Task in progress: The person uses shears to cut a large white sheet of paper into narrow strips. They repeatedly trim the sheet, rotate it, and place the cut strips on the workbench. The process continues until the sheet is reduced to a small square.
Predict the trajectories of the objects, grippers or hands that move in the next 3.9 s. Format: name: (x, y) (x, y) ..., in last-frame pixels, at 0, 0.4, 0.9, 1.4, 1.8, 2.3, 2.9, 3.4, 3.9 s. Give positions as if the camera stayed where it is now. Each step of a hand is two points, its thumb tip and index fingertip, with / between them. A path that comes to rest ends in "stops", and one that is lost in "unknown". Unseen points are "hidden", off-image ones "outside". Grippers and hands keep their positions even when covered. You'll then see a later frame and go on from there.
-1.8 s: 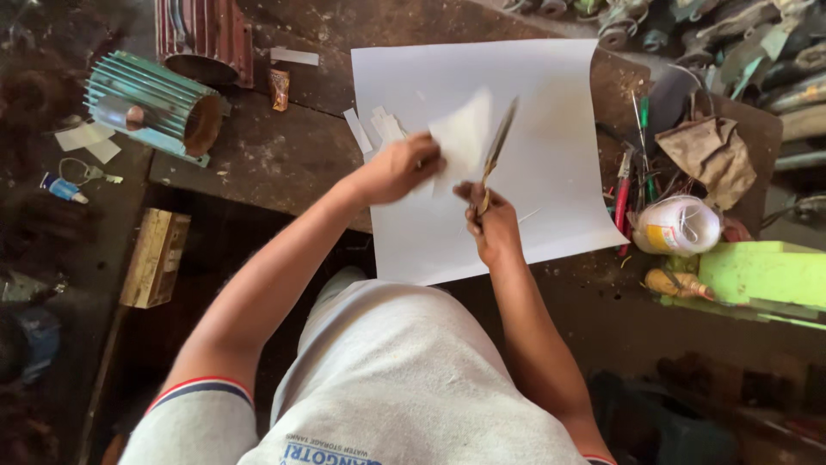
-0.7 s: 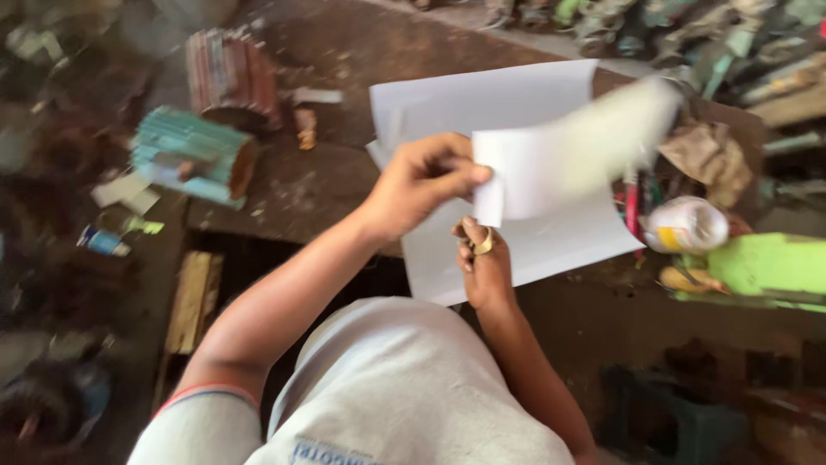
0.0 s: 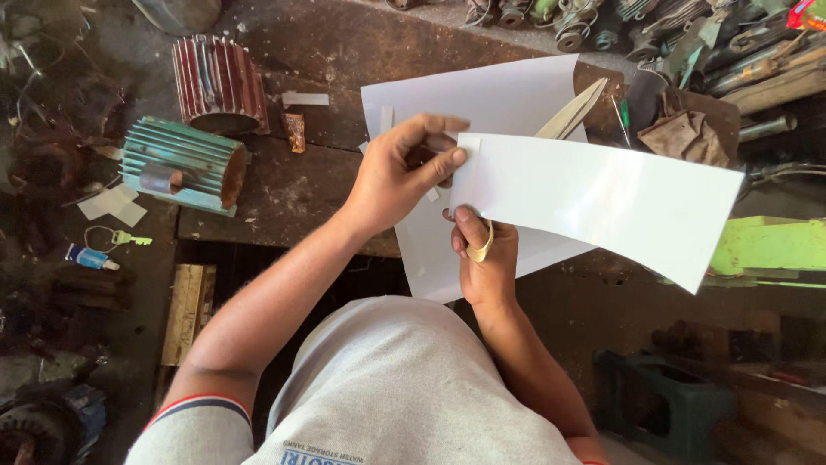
large brass-handled shears: (527, 161) (530, 163) (540, 170) (480, 210) (454, 222) (448, 219) (468, 206) (481, 199) (517, 192)
long white paper sheet: (596, 196) (597, 196) (601, 184) (572, 125) (596, 121) (577, 116) (595, 157) (589, 189) (492, 177)
narrow white paper strip: (466, 173) (466, 175) (467, 175) (438, 125) (456, 110) (454, 108) (478, 142) (483, 150) hidden
left hand: (459, 157)/(462, 138) (460, 154)/(463, 140) (464, 167)/(452, 172) (434, 118)/(431, 121) (453, 105)/(433, 118) (451, 103)/(434, 122) (476, 134)/(466, 145) (477, 141)/(477, 150) (468, 177)/(473, 165)
right hand: (463, 209)/(460, 204) (467, 209)/(462, 207) (472, 213)/(471, 208) (463, 252)/(453, 249) (453, 302)/(432, 282) (431, 285)/(431, 284) (444, 267)/(444, 273) (473, 252)/(458, 266) (492, 227)/(485, 225)

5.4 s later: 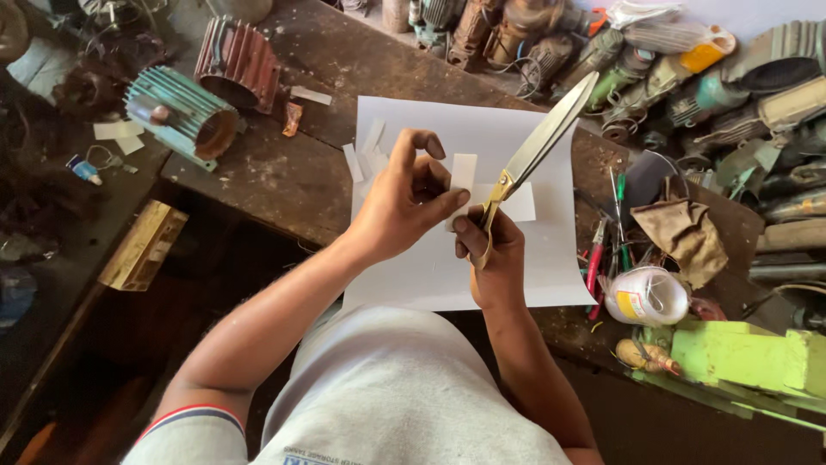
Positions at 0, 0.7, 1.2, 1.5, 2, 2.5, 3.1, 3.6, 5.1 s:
large brass-handled shears: (514, 174) (514, 177) (515, 178) (513, 178) (514, 180) (515, 179) (517, 177) (518, 172) (445, 243)
narrow white paper strip: (461, 189) (458, 189) (458, 188) (458, 188) (454, 187) (455, 187) (457, 184) (465, 176) (456, 138)
narrow white paper strip: (462, 189) (459, 189) (459, 188) (459, 188) (455, 187) (457, 187) (459, 184) (466, 176) (458, 138)
left hand: (463, 195)/(441, 161) (452, 191)/(440, 194) (450, 185)/(437, 193) (450, 185)/(434, 196) (447, 186)/(432, 192) (448, 185)/(431, 194) (449, 185)/(436, 191) (457, 173)/(451, 170) (447, 130)/(442, 129)
right hand: (460, 225)/(464, 219) (458, 225)/(461, 218) (453, 229)/(458, 219) (452, 229)/(456, 220) (450, 231)/(452, 220) (448, 230)/(454, 218) (447, 227)/(457, 215) (449, 227)/(455, 218) (416, 306)/(423, 308)

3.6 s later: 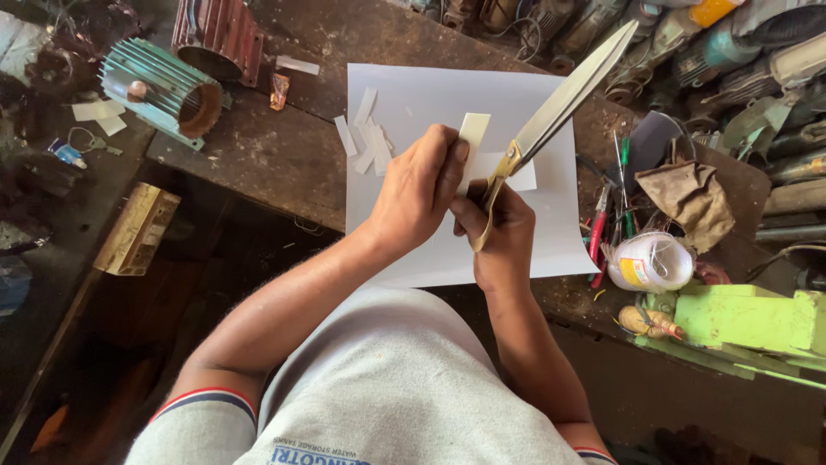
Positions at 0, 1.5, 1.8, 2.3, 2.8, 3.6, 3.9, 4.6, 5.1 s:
large brass-handled shears: (525, 145) (451, 223) (465, 204) (506, 176) (513, 190) (459, 176) (502, 202) (498, 147) (491, 175)
long white paper sheet: (490, 172) (490, 172) (490, 172) (490, 172) (490, 172) (490, 172) (490, 172) (539, 182) (654, 191)
narrow white paper strip: (470, 151) (460, 111) (471, 135) (478, 183) (479, 212) (426, 205) (465, 219) (464, 172) (503, 159)
narrow white paper strip: (471, 151) (463, 111) (474, 135) (459, 177) (427, 196) (418, 207) (367, 159) hidden hidden
left hand: (462, 150)/(456, 146) (451, 103)/(445, 102) (465, 129)/(458, 127) (468, 188)/(439, 186) (423, 182)/(434, 187) (422, 192)/(421, 190) (434, 161)/(418, 160) (458, 176)/(456, 171) (494, 154)/(497, 148)
right hand: (455, 206)/(460, 196) (425, 290)/(431, 290) (448, 271)/(436, 259) (449, 224)/(456, 220) (470, 227)/(475, 229) (431, 220)/(433, 216) (462, 236)/(467, 234) (467, 194)/(470, 194) (469, 198)/(461, 207)

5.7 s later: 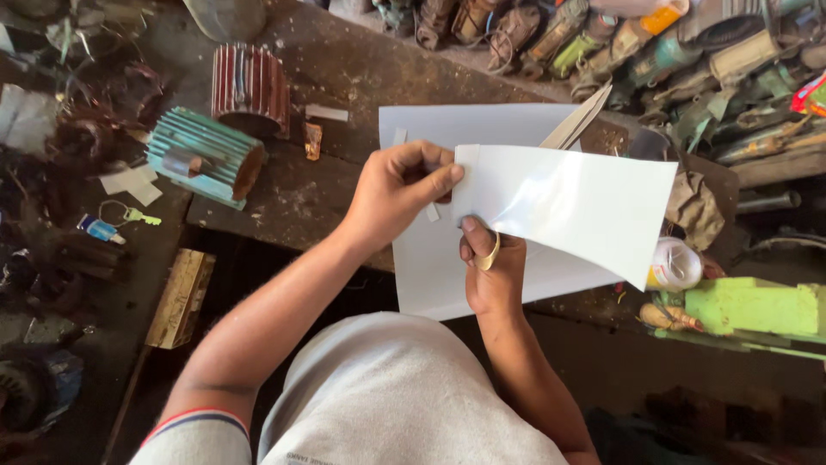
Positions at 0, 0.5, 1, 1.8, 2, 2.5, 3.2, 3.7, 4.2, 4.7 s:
large brass-handled shears: (529, 178) (536, 185) (540, 187) (541, 178) (473, 228) (445, 240) (445, 240) (455, 227) (466, 220) (481, 246)
long white paper sheet: (568, 203) (578, 210) (578, 215) (593, 211) (584, 162) (594, 162) (582, 163) (580, 183) (570, 229) (459, 216)
narrow white paper strip: (466, 183) (467, 186) (466, 189) (467, 176) (457, 142) (463, 131) (466, 134) (474, 156) (482, 167) (466, 167)
left hand: (455, 170)/(451, 176) (460, 171)/(455, 175) (459, 171)/(457, 175) (460, 178)/(460, 176) (450, 142)/(454, 139) (456, 131)/(445, 145) (459, 135)/(448, 150) (467, 156)/(458, 168) (475, 167)/(465, 179) (464, 188)/(456, 187)
right hand: (465, 217)/(473, 204) (464, 225)/(479, 208) (463, 229)/(475, 215) (464, 226)/(467, 224) (447, 276)/(440, 277) (436, 318)/(417, 297) (414, 300)/(421, 301) (433, 293)/(425, 285) (436, 279)/(428, 278) (465, 271)/(458, 263)

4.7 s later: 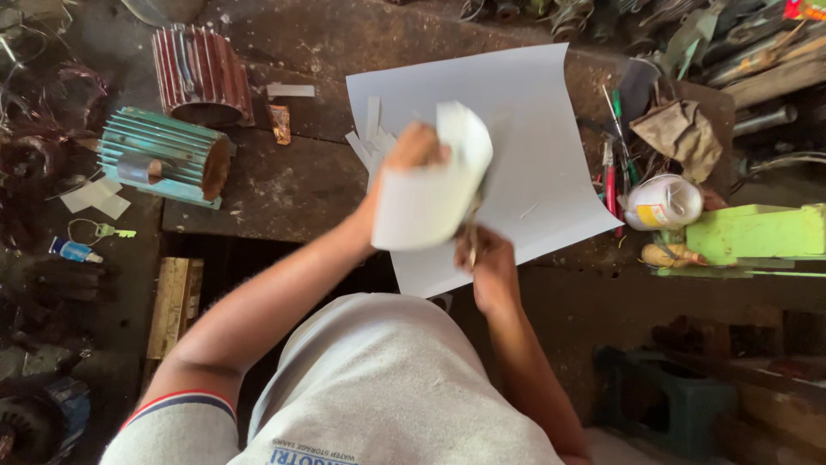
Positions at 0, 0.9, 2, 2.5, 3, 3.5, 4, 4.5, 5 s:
large brass-handled shears: (475, 213) (544, 142) (532, 170) (538, 172) (536, 170) (548, 158) (502, 194) (476, 223) (471, 224)
long white paper sheet: (441, 187) (510, 137) (576, 178) (585, 179) (582, 180) (593, 168) (577, 95) (591, 89) (583, 87)
narrow white paper strip: (448, 132) (447, 145) (473, 181) (475, 183) (473, 184) (476, 171) (453, 121) (461, 112) (452, 112)
left hand: (449, 155)/(441, 155) (438, 154)/(437, 151) (465, 155)/(469, 140) (466, 152)/(475, 146) (467, 152)/(470, 147) (470, 178)/(459, 185) (444, 122)/(438, 124) (452, 111)/(440, 126) (443, 108)/(432, 124)
right hand: (462, 241)/(453, 233) (498, 165)/(504, 170) (482, 210)/(485, 206) (473, 220)/(484, 210) (471, 222)/(483, 216) (474, 214)/(487, 200) (481, 246)/(474, 250) (493, 304)/(465, 289) (481, 299)/(462, 289)

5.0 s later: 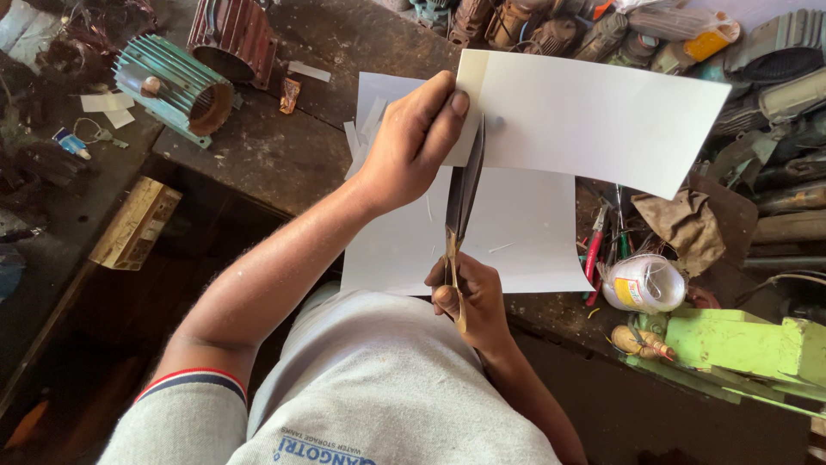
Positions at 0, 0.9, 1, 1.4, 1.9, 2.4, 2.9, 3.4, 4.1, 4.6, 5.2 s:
large brass-handled shears: (457, 225) (459, 228) (458, 229) (459, 226) (457, 229) (453, 230) (466, 215) (467, 208) (506, 189) (549, 195) (516, 193)
long white paper sheet: (589, 118) (584, 116) (582, 119) (582, 117) (578, 124) (574, 118) (573, 141) (587, 188) (505, 201) (541, 186) (529, 197)
narrow white paper strip: (469, 107) (464, 111) (464, 113) (462, 111) (462, 114) (467, 112) (479, 131) (480, 142) (465, 158) (397, 143) (457, 166)
left hand: (461, 100)/(448, 114) (456, 105)/(444, 116) (455, 106)/(444, 117) (452, 105)/(444, 113) (453, 110)/(440, 119) (461, 107)/(446, 118) (473, 123)/(461, 132) (474, 136)/(459, 145) (464, 162)/(458, 161) (399, 140)/(389, 140) (455, 162)/(445, 147)
right hand: (445, 294)/(431, 286) (451, 299)/(438, 290) (450, 300)/(436, 291) (452, 299)/(439, 290) (450, 297)/(438, 292) (440, 295)/(432, 291) (453, 281)/(436, 276) (446, 264)/(435, 267) (477, 221)/(467, 214) (495, 202)/(497, 212) (457, 202)/(458, 199)

